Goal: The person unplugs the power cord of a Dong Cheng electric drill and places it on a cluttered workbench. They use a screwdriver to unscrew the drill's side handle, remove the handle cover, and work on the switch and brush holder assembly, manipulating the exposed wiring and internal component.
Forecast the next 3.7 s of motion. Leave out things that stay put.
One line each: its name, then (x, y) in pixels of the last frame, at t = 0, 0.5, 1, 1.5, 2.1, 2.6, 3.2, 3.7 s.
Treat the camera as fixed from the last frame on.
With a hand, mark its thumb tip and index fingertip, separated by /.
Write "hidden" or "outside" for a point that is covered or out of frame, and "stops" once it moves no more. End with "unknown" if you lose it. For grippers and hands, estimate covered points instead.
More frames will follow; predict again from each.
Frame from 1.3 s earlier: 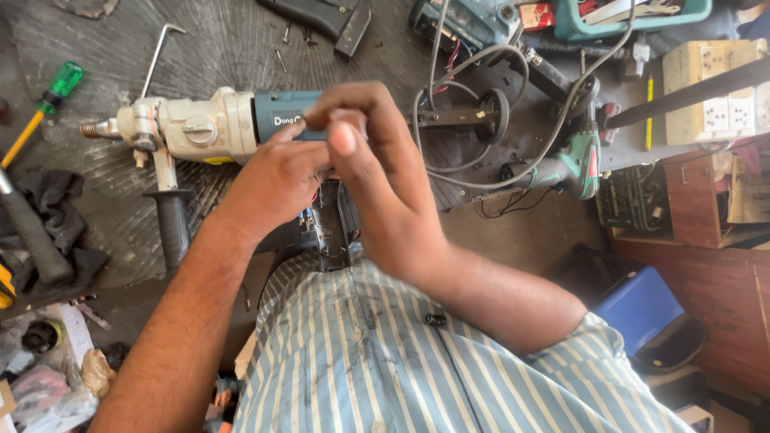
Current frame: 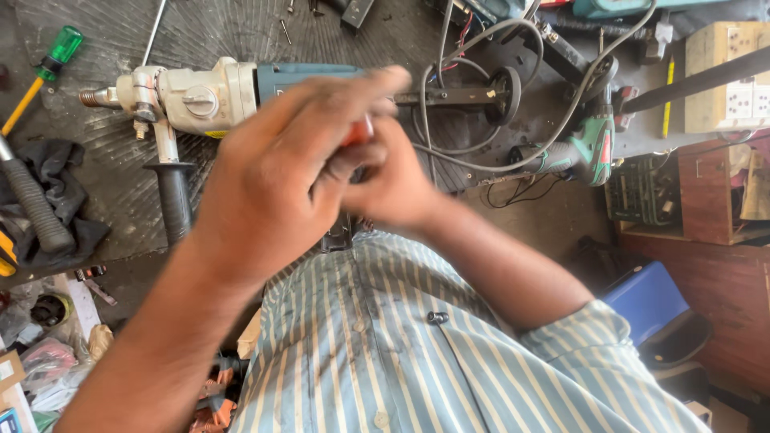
red-handled screwdriver: (360, 132) (354, 149) (357, 121) (330, 140) (282, 177) (164, 124) (304, 208) (280, 149)
left hand: (382, 155)/(387, 101) (390, 163)/(366, 122) (361, 166)/(368, 121) (360, 167)/(355, 141) (330, 160)/(329, 146) (283, 130)/(271, 131) (328, 174)/(335, 154) (319, 149)/(331, 143)
right hand: (315, 184)/(319, 122) (334, 165)/(326, 126) (345, 155)/(335, 142) (344, 159)/(335, 146) (343, 168)/(350, 156) (385, 46)/(397, 35) (359, 170)/(366, 141) (373, 168)/(360, 149)

